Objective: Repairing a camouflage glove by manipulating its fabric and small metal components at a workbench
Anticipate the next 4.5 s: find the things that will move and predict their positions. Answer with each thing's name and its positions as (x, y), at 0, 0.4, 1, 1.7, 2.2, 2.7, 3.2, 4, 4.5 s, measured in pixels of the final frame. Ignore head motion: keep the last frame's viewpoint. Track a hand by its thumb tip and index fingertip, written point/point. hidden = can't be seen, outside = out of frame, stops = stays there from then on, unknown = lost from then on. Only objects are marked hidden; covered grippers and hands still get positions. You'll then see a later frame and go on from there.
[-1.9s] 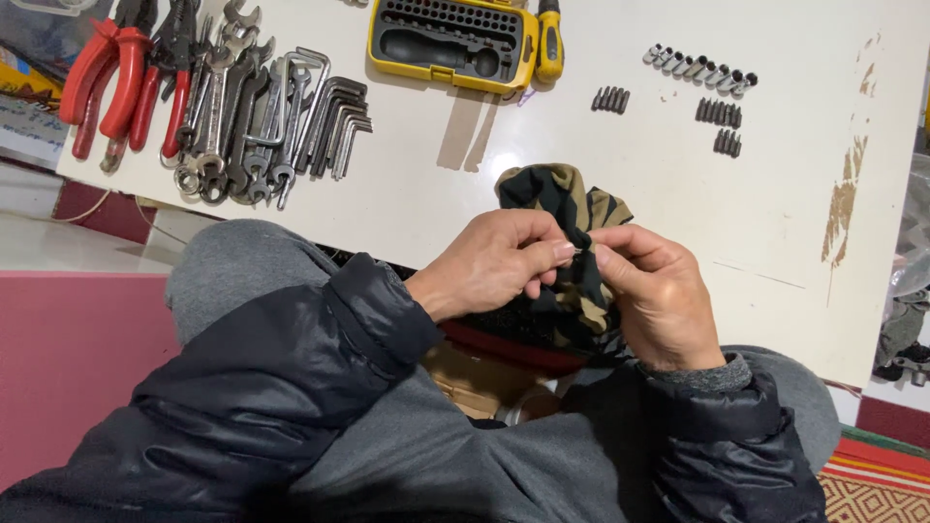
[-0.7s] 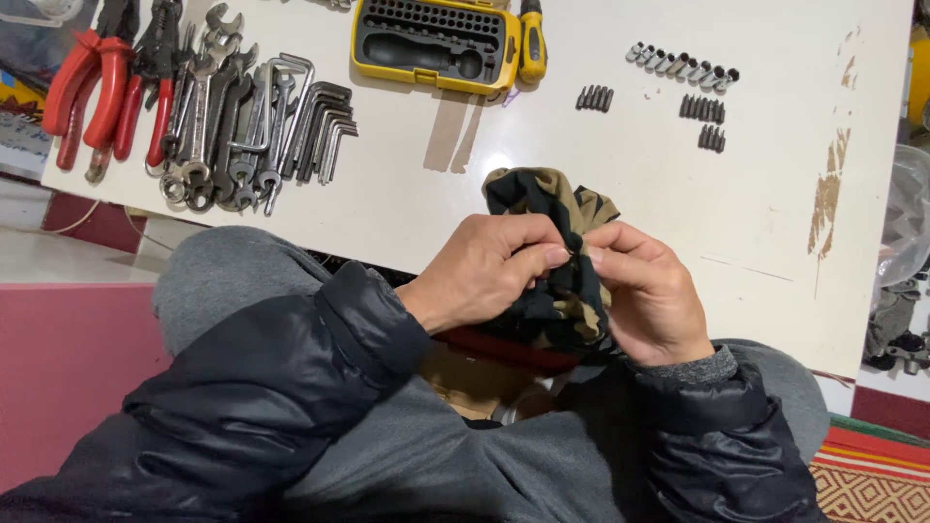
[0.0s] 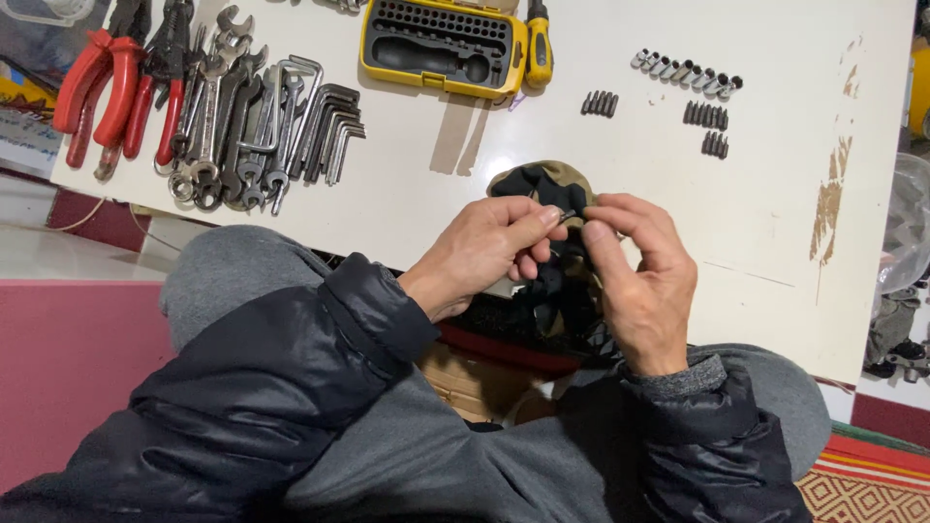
small dark screwdriver bit: (568, 215) (571, 222) (628, 152) (620, 112) (624, 112) (617, 106) stops
left hand: (554, 209)/(560, 236) (563, 218)/(568, 247) (558, 279)/(563, 246) (557, 285)/(553, 262) (556, 283)/(551, 260) (553, 286)/(552, 262) (556, 284)/(551, 262) (548, 284)/(544, 266) (528, 247)/(527, 247)
right hand: (593, 222)/(588, 205) (577, 229)/(570, 217) (630, 139)/(640, 143) (630, 113)/(629, 114) (640, 116)/(635, 111) (625, 127)/(625, 113) (580, 117)/(637, 89) (737, 143)/(740, 133) (708, 157)/(717, 139)

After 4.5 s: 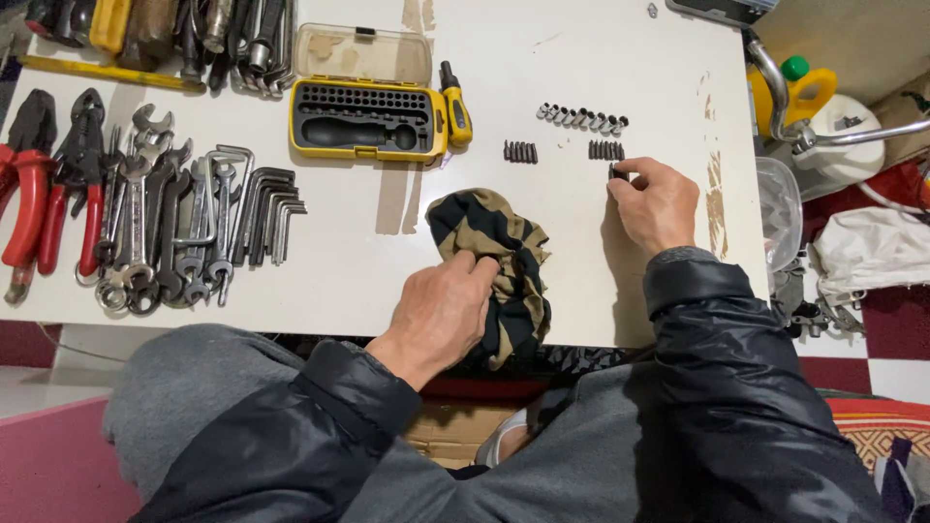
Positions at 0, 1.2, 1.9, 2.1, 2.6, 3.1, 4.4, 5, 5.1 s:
camouflage cloth: (494, 267) (494, 267) (494, 267) (494, 267) (494, 267) (494, 267) (494, 267) (520, 258) (517, 259)
small dark screwdriver bit: (612, 171) (593, 183) (516, 246) (516, 252) (527, 262) (516, 251) hidden hidden hidden
left hand: (481, 289)/(481, 290) (490, 296)/(486, 290) (508, 248)/(507, 238) (511, 252)/(512, 250) (514, 265)/(522, 262) (504, 257)/(511, 257) (490, 232)/(495, 235) (511, 255)/(510, 255) (508, 259)/(507, 257)
right hand: (616, 184)/(620, 168) (590, 196)/(596, 193) (525, 253)/(524, 220) (521, 254)/(514, 228) (534, 262)/(518, 244) (534, 284)/(547, 270) unknown

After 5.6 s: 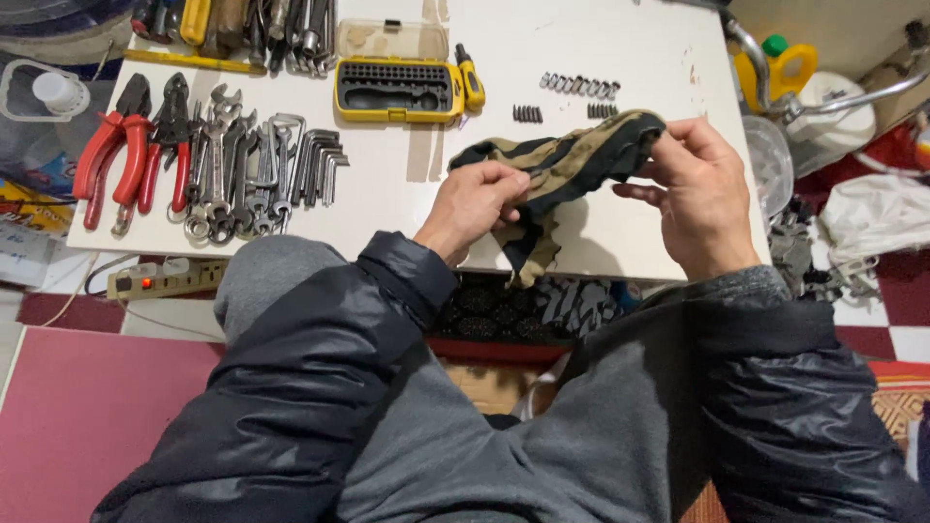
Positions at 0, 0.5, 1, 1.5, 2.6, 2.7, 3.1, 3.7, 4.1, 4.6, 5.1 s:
camouflage cloth: (555, 171) (528, 200) (563, 204) (573, 185) (552, 177) (564, 175) (566, 171) (552, 178) (549, 177) (547, 171) (548, 168)
small dark screwdriver bit: hidden hidden hidden (565, 171) (565, 159) (565, 158) (569, 146) hidden hidden hidden hidden
left hand: (525, 181)/(528, 182) (528, 198)/(529, 199) (555, 176)/(554, 179) (563, 163)/(554, 169) (558, 165)/(556, 164) (562, 158)/(564, 161) (568, 153)/(568, 155) (547, 167)/(553, 162) (550, 152)/(557, 148) (552, 140)/(561, 137) (544, 142)/(556, 137)
right hand: (638, 119)/(642, 133) (553, 186)/(554, 186) (598, 172)/(591, 162) (609, 155)/(599, 125) (576, 146)/(576, 138) (586, 136)/(585, 129) (605, 140)/(592, 125) (578, 151)/(564, 138) (581, 144)/(565, 133) (576, 132)/(564, 117) (578, 122)/(564, 110)

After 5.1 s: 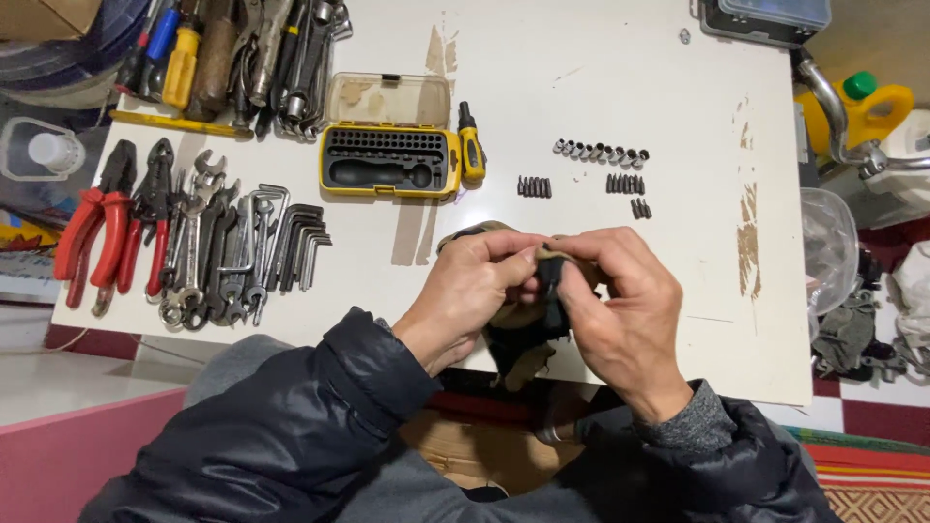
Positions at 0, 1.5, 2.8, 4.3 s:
camouflage cloth: (529, 309) (539, 300) (535, 307) (548, 298)
right hand: (569, 260)/(553, 247) (582, 242)/(575, 229) (582, 253)/(570, 241) (594, 245)/(594, 232)

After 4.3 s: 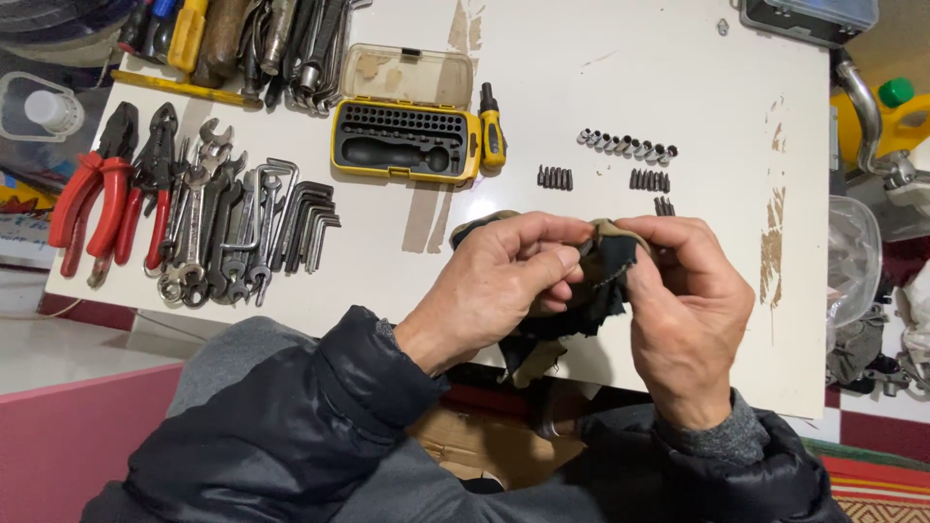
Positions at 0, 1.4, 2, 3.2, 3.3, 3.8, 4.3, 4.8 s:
camouflage cloth: (570, 295) (560, 300) (551, 301) (551, 303) (561, 295) stops
right hand: (623, 242)/(624, 227) (612, 243)/(613, 231) (603, 254)/(592, 233) (601, 244)/(592, 232) (614, 240)/(608, 225) (616, 232)/(612, 219) (612, 237)/(609, 220) (602, 238)/(600, 222)

